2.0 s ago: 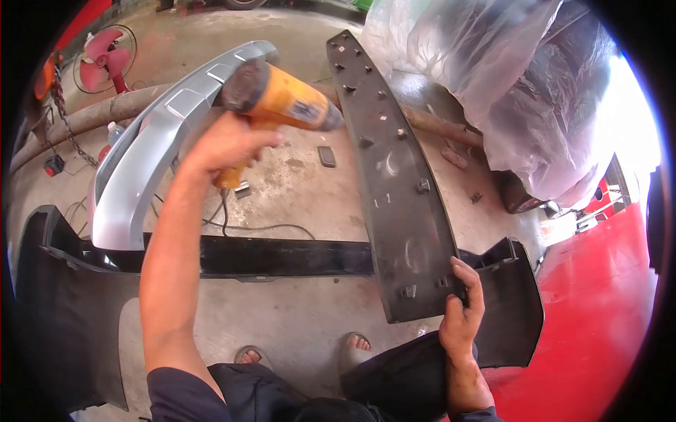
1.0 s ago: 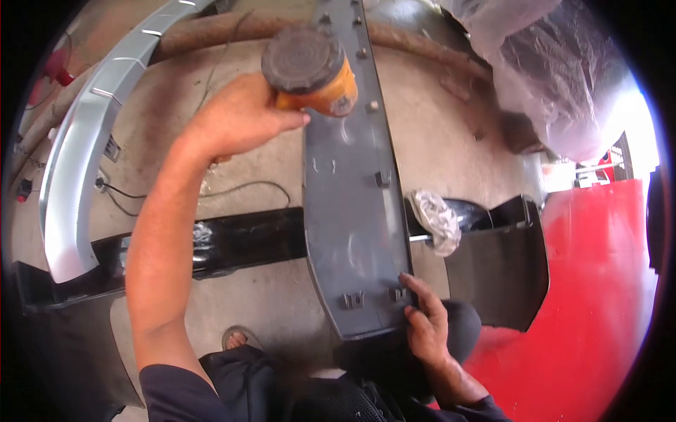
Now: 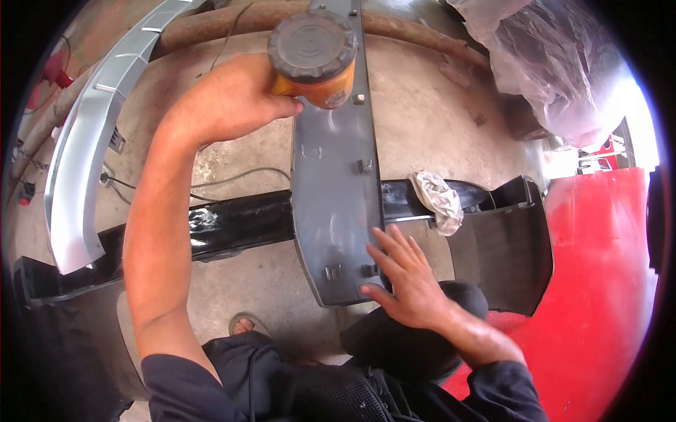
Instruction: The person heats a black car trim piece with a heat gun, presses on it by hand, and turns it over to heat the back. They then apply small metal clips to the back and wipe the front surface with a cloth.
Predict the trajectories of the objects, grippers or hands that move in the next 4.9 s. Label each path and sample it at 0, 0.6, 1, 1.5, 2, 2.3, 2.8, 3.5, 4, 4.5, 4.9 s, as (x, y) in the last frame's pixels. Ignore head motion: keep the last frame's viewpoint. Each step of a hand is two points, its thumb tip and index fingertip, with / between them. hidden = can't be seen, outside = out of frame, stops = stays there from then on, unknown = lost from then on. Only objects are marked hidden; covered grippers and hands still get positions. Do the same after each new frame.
black car trim panel: (334, 153) (335, 135) (335, 133) (335, 132) (336, 143) (336, 144) (335, 140) (334, 131) (332, 126) stops
yellow heat gun: (314, 63) (312, 59) (324, 76) (318, 71) (323, 86) (324, 89) (324, 84) (329, 76) (241, 42) (174, 149) (171, 157)
left hand: (294, 107)/(288, 86) (292, 106)/(286, 84) (296, 118)/(288, 97) (290, 114)/(288, 91) (291, 127)/(287, 107) (290, 128)/(288, 109) (294, 126)/(288, 106) (295, 119)/(293, 95) (229, 84)/(223, 62) (160, 159)/(155, 144) (187, 147)/(185, 123)
right hand: (370, 278)/(376, 242) (338, 263)/(340, 228) (342, 258)/(342, 230) (346, 252)/(346, 225) (349, 248)/(350, 222) (350, 249)/(350, 223) (350, 248)/(348, 222) (353, 251)/(351, 226) (364, 251)/(363, 222) (378, 234)/(380, 201) (373, 181)/(389, 166)

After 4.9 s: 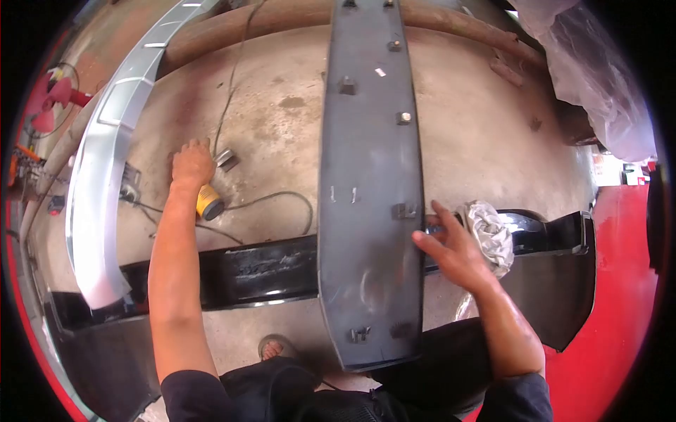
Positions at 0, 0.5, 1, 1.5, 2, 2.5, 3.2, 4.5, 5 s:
black car trim panel: (370, 158) (373, 144) (424, 90) outside outside (380, 27) (389, 54) (382, 64) (374, 64)
small metal block: (226, 160) (247, 153) (245, 316) (99, 397) (60, 161) (377, 86) (382, 97) (391, 127) (383, 134)
left hand: (208, 173)/(204, 145) (245, 156)/(239, 156) (223, 314)/(240, 276) (113, 401)/(130, 364) (63, 174)/(132, 149) (334, 68)/(364, 103) (378, 79)/(356, 109) (389, 135)/(290, 149) (390, 140)/(341, 161)
right hand: (415, 236)/(437, 207) (393, 211)/(397, 203) (450, 209)/(457, 206) (597, 195)/(576, 173) (499, 84)/(505, 89) (451, 142)/(460, 139) (458, 196)/(459, 188) (410, 134)/(441, 120) (389, 156)/(448, 108)

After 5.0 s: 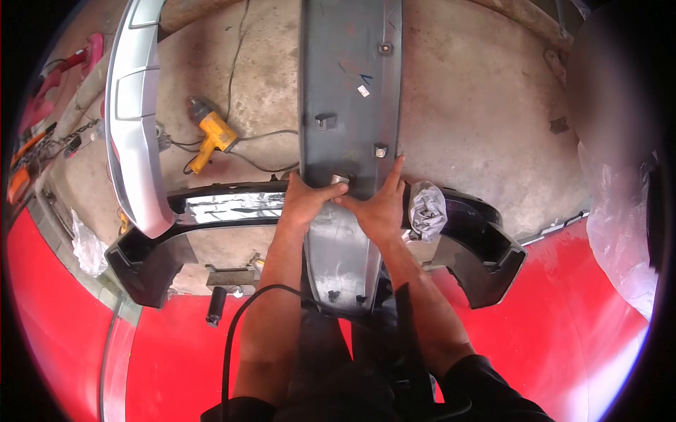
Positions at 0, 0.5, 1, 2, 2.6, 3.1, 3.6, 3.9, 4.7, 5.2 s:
black car trim panel: (349, 137) (347, 139) (347, 147) (344, 154) (344, 155) (342, 150) (345, 150) (343, 166) (350, 174) (353, 171)
small metal block: (340, 185) (337, 185) (334, 189) (333, 196) (324, 201) (334, 201) (336, 200) (294, 170) (346, 170) (347, 171)
left hand: (345, 185)/(319, 171) (339, 185)/(307, 173) (333, 199)/(304, 175) (339, 211)/(328, 181) (324, 209)/(324, 180) (334, 210)/(334, 182) (335, 212)/(336, 183) (311, 182)/(297, 142) (337, 192)/(348, 170) (339, 199)/(345, 175)
right hand: (339, 200)/(408, 158) (336, 201)/(405, 161) (338, 210)/(387, 162) (361, 208)/(364, 196) (363, 209)/(360, 197) (364, 211)/(358, 202) (365, 216)/(361, 209) stops

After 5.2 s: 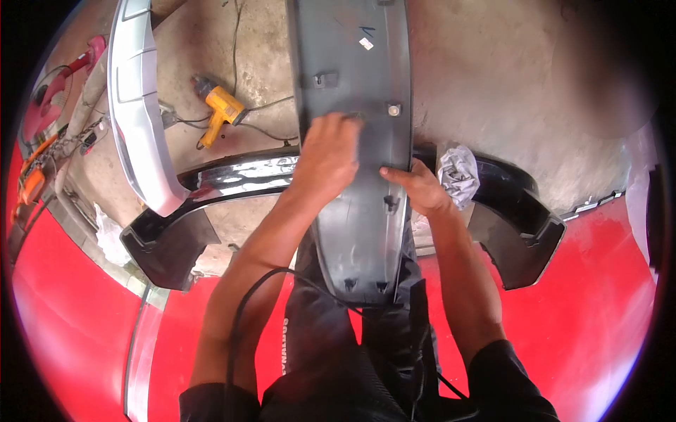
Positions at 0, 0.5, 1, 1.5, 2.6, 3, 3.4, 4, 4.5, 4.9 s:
black car trim panel: (364, 121) (358, 124) (357, 129) (291, 87) (351, 117) (353, 111) (349, 96) (335, 92) (335, 94) (348, 109)
small metal block: (355, 119) (258, 199) (324, 159) hidden hidden hidden hidden hidden hidden hidden
left hand: (349, 153)/(353, 123) (278, 201)/(247, 176) (332, 163)/(303, 131) (324, 195)/(346, 178) (319, 205)/(345, 190) (323, 189)/(350, 175) (304, 163)/(325, 151) (315, 157)/(245, 114) (329, 168)/(250, 116) (321, 147)/(275, 112)
right hand: (382, 171)/(376, 163) (387, 175)/(381, 161) (385, 214)/(394, 165) (274, 262)/(301, 198) (435, 242)/(441, 211) (430, 220)/(413, 150) (432, 218)/(401, 153) (401, 219)/(365, 178) (412, 188)/(372, 165) (389, 136)/(366, 136)

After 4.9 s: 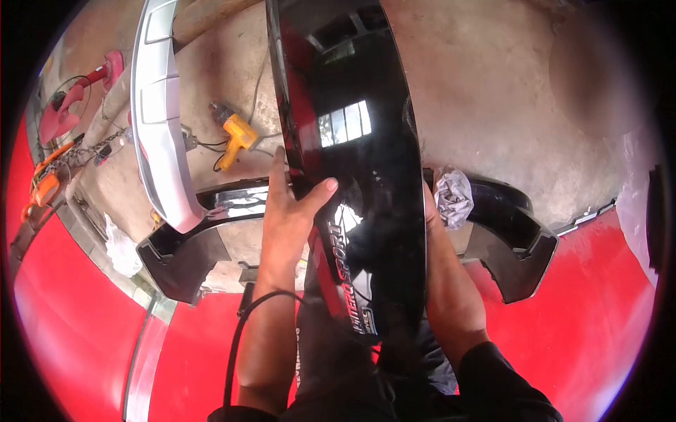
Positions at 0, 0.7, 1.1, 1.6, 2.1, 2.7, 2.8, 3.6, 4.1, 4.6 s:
black car trim panel: (354, 148) (349, 153) (343, 154) (343, 158) (346, 163) (353, 115) (358, 128) (350, 131) (360, 143) (363, 143)
left hand: (333, 181)/(294, 149) (338, 177)/(295, 137) (333, 179)/(273, 143) (336, 198)/(279, 151) (330, 183)/(291, 147) (392, 197)/(356, 134) (373, 151)/(323, 98) (421, 279)/(420, 220) (292, 125)/(256, 104) (301, 168)/(322, 162)
right hand: (388, 169)/(369, 168) (380, 157)/(351, 153) unknown

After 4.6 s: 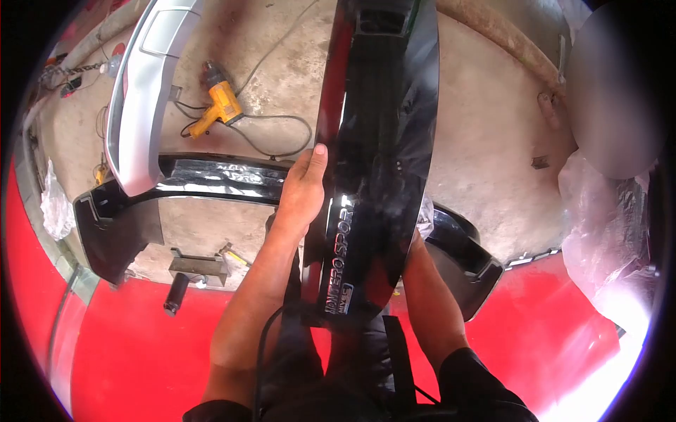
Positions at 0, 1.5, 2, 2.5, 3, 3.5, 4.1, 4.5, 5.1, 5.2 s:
black car trim panel: (375, 142) (351, 121) (340, 133) stops
small metal block: hidden (388, 259) (380, 259) (371, 262) (379, 267) (375, 268) (353, 245) (351, 308) (329, 314) (329, 313)
crumpled white cloth: (426, 215) (426, 215) (426, 215) (426, 215) (426, 222) (418, 229) (341, 197) (348, 125) (333, 141) (344, 105)
left hand: (319, 145)/(329, 149) (326, 161)/(304, 156) (282, 166)/(276, 168) (270, 202)/(261, 186) (411, 248)/(428, 233) (401, 243)/(414, 229) (333, 224)/(354, 199) (348, 148)/(363, 116) (326, 155)/(334, 123) (347, 115)/(350, 83)
right hand: (396, 190)/(383, 165) (377, 256)/(381, 258) (370, 257)/(373, 263) (360, 258)/(364, 259) (380, 254)/(377, 255) (374, 263)/(372, 262) (347, 247)/(354, 230) (349, 303)/(353, 289) (321, 311)/(331, 306) (315, 314)/(330, 307)

